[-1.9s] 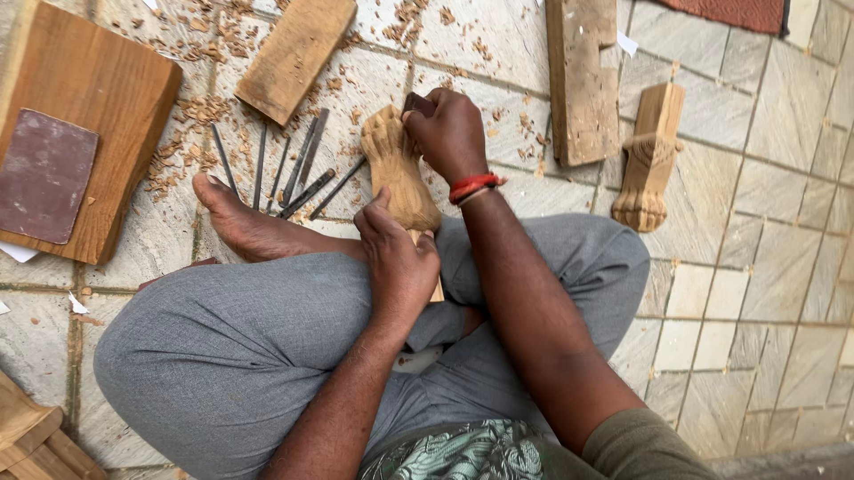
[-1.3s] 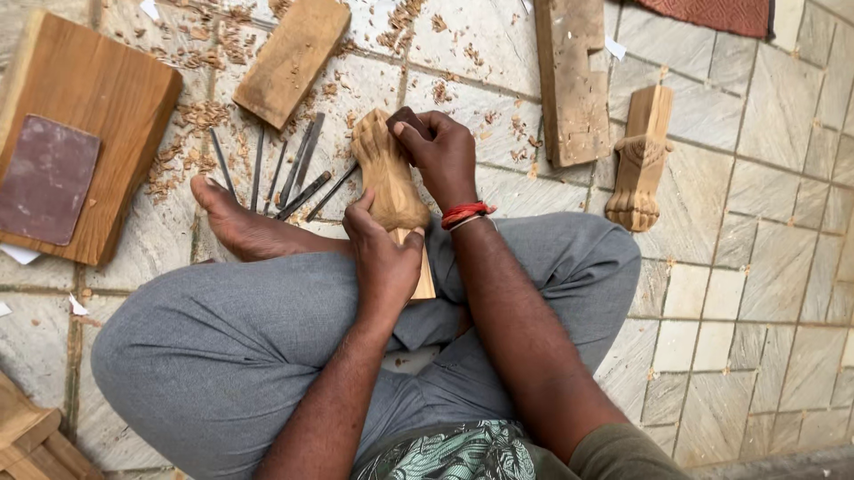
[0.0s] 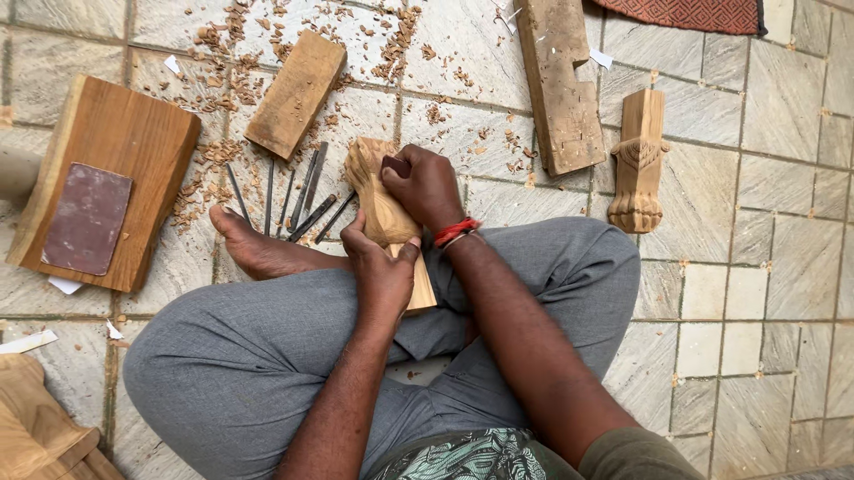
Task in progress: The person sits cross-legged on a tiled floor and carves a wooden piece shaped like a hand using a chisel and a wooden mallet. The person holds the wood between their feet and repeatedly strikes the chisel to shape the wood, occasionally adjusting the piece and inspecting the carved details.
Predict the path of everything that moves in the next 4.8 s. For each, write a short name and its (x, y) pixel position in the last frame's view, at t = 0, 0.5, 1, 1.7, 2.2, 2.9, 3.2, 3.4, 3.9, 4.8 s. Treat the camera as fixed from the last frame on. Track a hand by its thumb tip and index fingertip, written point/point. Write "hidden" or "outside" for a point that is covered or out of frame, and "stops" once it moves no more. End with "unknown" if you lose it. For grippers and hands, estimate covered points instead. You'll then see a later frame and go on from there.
carved wooden paw-shaped leg: (388, 220) (388, 220) (389, 220) (390, 220) (390, 226) (385, 222) (383, 220) (390, 223) (348, 210) (326, 156)
small folded dark sandpaper: (395, 167) (396, 155) (391, 147) (394, 143) (398, 170) (399, 168) (400, 166) (416, 130) (478, 134) (413, 157)
left hand: (416, 240)/(362, 213) (417, 240)/(364, 212) (416, 243)/(364, 215) (417, 244)/(365, 215) (415, 245)/(363, 218) (412, 243)/(358, 218) (408, 243)/(356, 216) (417, 248)/(359, 215) (335, 230)/(240, 148) (270, 116)/(267, 114)
right hand: (386, 164)/(398, 164) (383, 157)/(401, 164) (379, 152)/(396, 158) (386, 151)/(400, 155) (390, 170)/(404, 177) (392, 169)/(408, 177) (393, 169)/(405, 178) (412, 136)/(419, 151) (471, 138)/(470, 134) (414, 176)/(413, 153)

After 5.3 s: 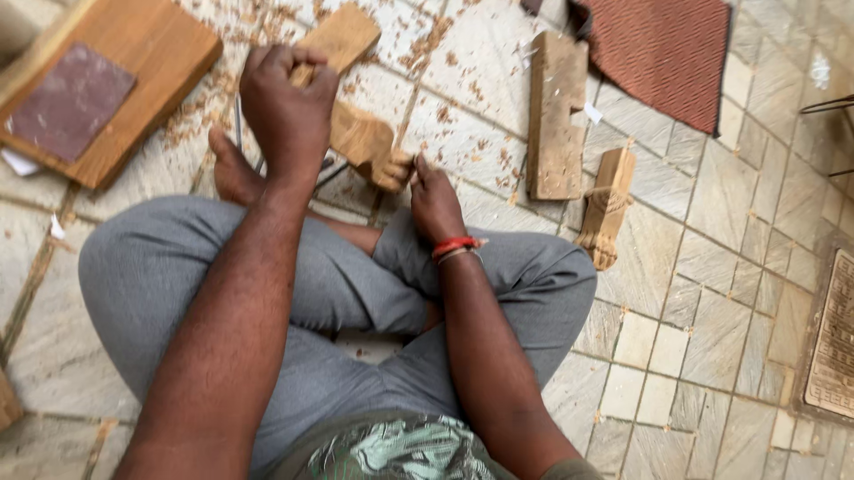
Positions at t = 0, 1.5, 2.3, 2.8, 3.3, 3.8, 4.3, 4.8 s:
carved wooden paw-shaped leg: (348, 129) (358, 134) (364, 126) (366, 109) (361, 106) (350, 105) (345, 102) (350, 98)
small folded dark sandpaper: (416, 169) (434, 158) (442, 168) (414, 174) (418, 171) (417, 166) (420, 163) (412, 155)
left hand: (314, 71)/(311, 68) (298, 69)/(300, 61) (318, 62)/(310, 46) (367, 23)/outside (351, 16)/outside (333, 23)/outside (317, 18)/outside (319, 17)/outside
right hand: (414, 173)/(417, 148) (440, 156)/(437, 166) (445, 167)/(443, 179) (414, 171)/(411, 168) (416, 165)/(412, 163) (413, 163)/(410, 162) (413, 166)/(412, 160) (415, 162)/(414, 155)

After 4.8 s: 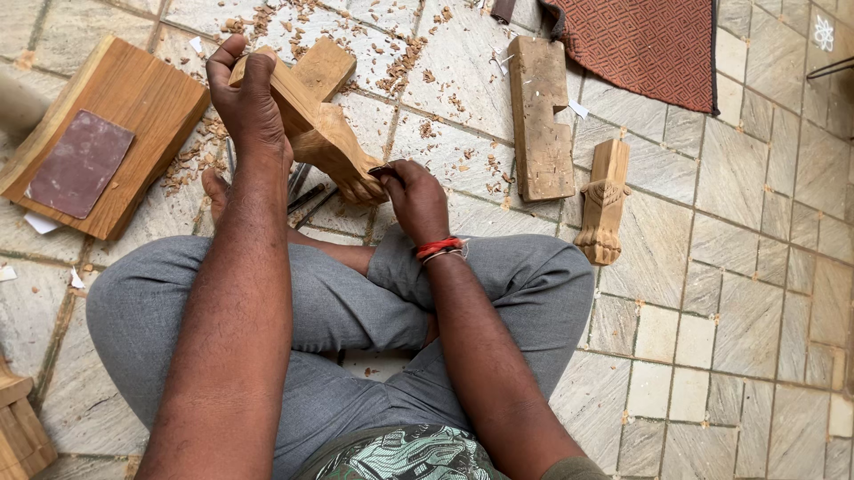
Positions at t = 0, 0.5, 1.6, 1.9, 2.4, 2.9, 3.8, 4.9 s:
small folded dark sandpaper: (383, 173) (383, 167) hidden hidden hidden (370, 184) (364, 175) (385, 164)
left hand: (270, 64)/(236, 41) (267, 60)/(233, 36) (299, 93)/(259, 38) (294, 89)/(283, 60) (304, 91)/(265, 42) (302, 78)/(260, 34) (301, 74)/(262, 27) (312, 87)/(287, 47)
right hand: (386, 180)/(385, 173) (389, 169)/(389, 166) (388, 182)/(392, 182) (380, 182)/(382, 180) (377, 186)/(382, 184) (370, 187)/(372, 186) (367, 177)/(371, 177) (387, 171)/(390, 171)

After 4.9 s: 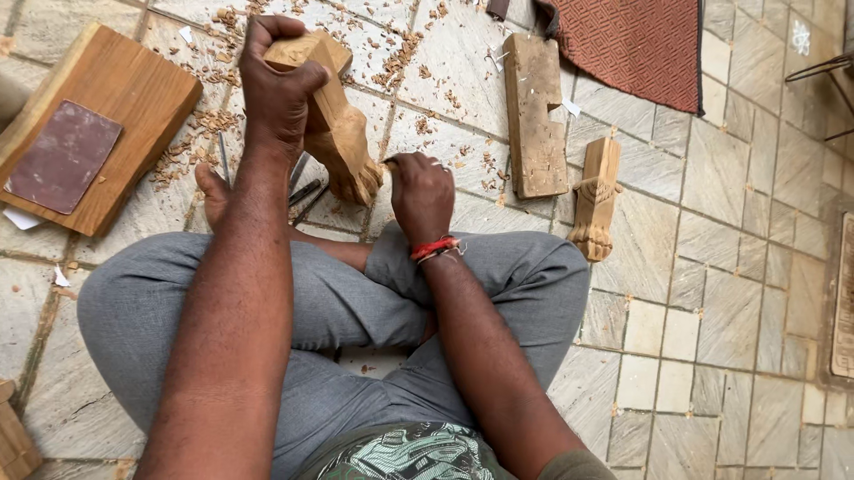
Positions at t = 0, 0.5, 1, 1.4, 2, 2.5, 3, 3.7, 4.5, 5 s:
carved wooden paw-shaped leg: (332, 127) (320, 123) (313, 158) (355, 195) (354, 192) (356, 187) (361, 192) (325, 166) (327, 175) (331, 173)
small folded dark sandpaper: (391, 161) (393, 155) (390, 182) (379, 172) (369, 156) (374, 150) (407, 154) (421, 147) (413, 151) (409, 155)
left hand: (323, 82)/(299, 40) (313, 67)/(286, 33) (335, 139)/(278, 106) (353, 230)/(320, 200) (347, 218)/(323, 197) (342, 216)/(317, 199) (344, 211)/(317, 194) (313, 200)/(236, 136) (320, 223)/(287, 171) (367, 191)/(321, 139)
right hand: (393, 169)/(396, 169) (396, 165)/(400, 165) (393, 190)/(392, 181) (390, 193)/(384, 162) (379, 181)/(376, 145) (385, 179)/(380, 146) (405, 159)/(409, 134) (423, 154)/(419, 150) (420, 156)/(416, 150) (417, 155)/(411, 153)

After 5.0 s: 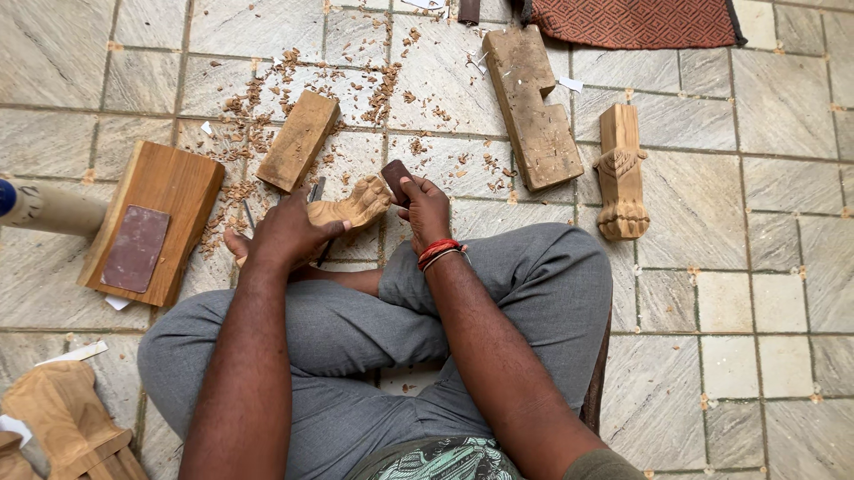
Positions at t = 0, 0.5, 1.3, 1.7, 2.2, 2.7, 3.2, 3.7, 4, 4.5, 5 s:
carved wooden paw-shaped leg: (318, 219) (315, 225) (311, 231) (309, 231) (311, 230) (311, 233) (312, 229) (354, 131) (356, 119) (427, 68) (429, 73)
small folded dark sandpaper: (396, 180) (406, 177) (405, 185) (405, 189) (404, 187) (403, 187) (401, 191) (424, 155) stops
left hand: (352, 228)/(306, 189) (350, 243)/(294, 194) (348, 246)/(314, 207) (348, 245)/(314, 211) (349, 246)/(316, 213) (349, 241)/(315, 211) (337, 246)/(311, 208) (340, 155)/(376, 155) (343, 138)/(367, 150) (274, 165)/(266, 119) (242, 146)/(207, 125)
right hand: (404, 179)/(401, 178) (405, 182)/(410, 182) (406, 186)/(406, 172) (407, 185)/(405, 173) (397, 181)/(402, 170) (393, 190)/(401, 176) (399, 194)/(406, 188) (495, 166)/(506, 139) (374, 113)/outside (453, 31)/outside (450, 38)/outside

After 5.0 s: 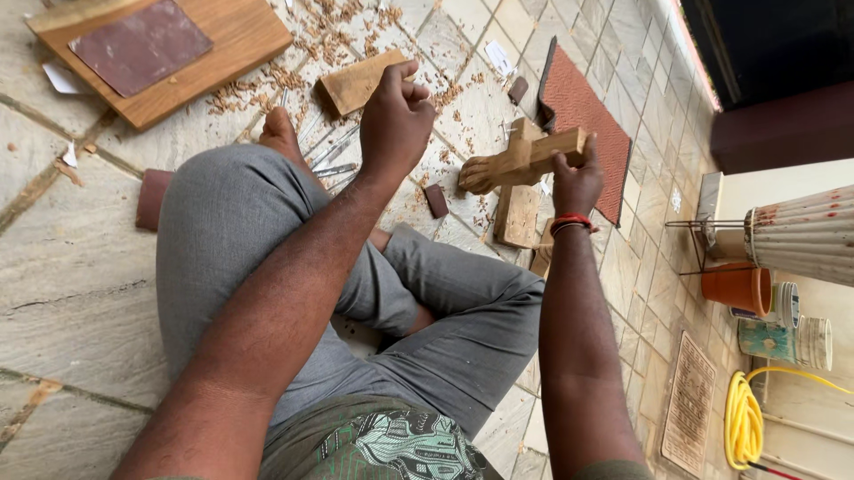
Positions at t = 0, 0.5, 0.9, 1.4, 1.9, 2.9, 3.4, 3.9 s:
carved wooden paw-shaped leg: (522, 160) (520, 162) (520, 156) (525, 154) (529, 155) (529, 158) (529, 164) (531, 187)
left hand: (424, 105)/(411, 68) (425, 102)/(419, 69) (427, 102)/(424, 71) (429, 104)/(429, 78) (431, 107)/(433, 84) (432, 112)/(436, 91) (434, 114)/(437, 93) (435, 117)/(438, 99)
right hand: (555, 154)/(592, 133) (560, 155)/(594, 139) (554, 145)/(592, 126) (556, 143)/(601, 120) (560, 149)/(605, 126) (560, 152)/(606, 135) (564, 162)/(604, 148) (568, 197)/(596, 194)

